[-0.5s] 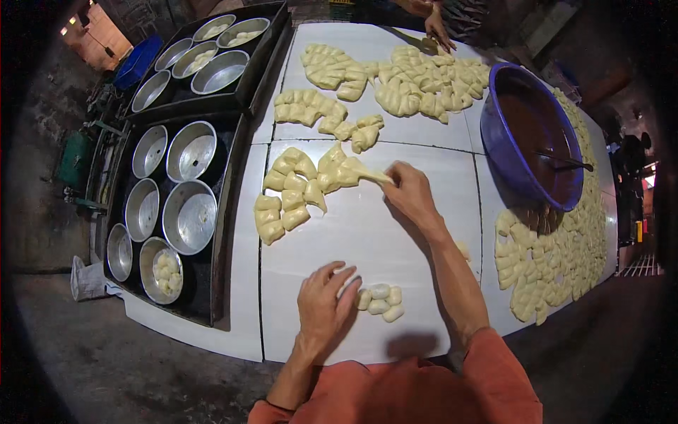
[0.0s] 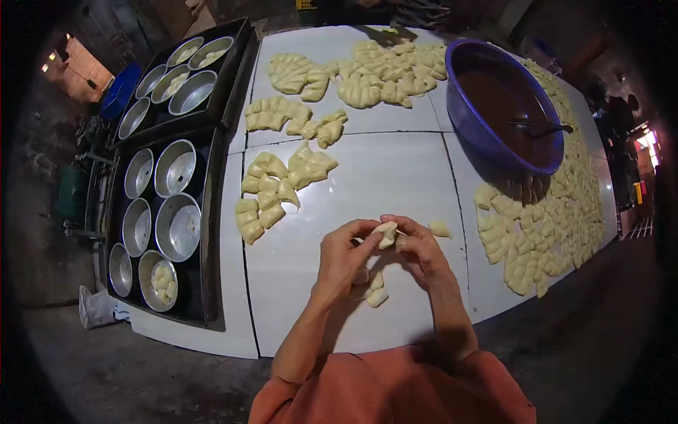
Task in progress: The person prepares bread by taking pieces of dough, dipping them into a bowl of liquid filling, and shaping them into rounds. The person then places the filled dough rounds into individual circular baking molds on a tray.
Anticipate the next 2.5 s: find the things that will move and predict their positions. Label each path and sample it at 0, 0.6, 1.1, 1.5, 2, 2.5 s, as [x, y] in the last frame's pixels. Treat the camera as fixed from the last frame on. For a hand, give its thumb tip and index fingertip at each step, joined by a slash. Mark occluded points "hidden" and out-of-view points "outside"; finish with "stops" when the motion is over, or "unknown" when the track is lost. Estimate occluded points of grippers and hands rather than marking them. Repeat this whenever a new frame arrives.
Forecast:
small pale dough piece: [386, 234] [442, 237] [506, 134] [502, 136] [434, 208] [381, 230]
left hand: [383, 237]/[380, 228] [462, 245]/[443, 199] [445, 237]/[440, 217] [441, 239]/[436, 226] [419, 209]/[432, 208] [381, 234]/[377, 222]
right hand: [393, 241]/[383, 221] [450, 233]/[448, 224] [508, 127]/[505, 127] [497, 132]/[496, 133] [447, 195]/[440, 183] [384, 239]/[386, 228]

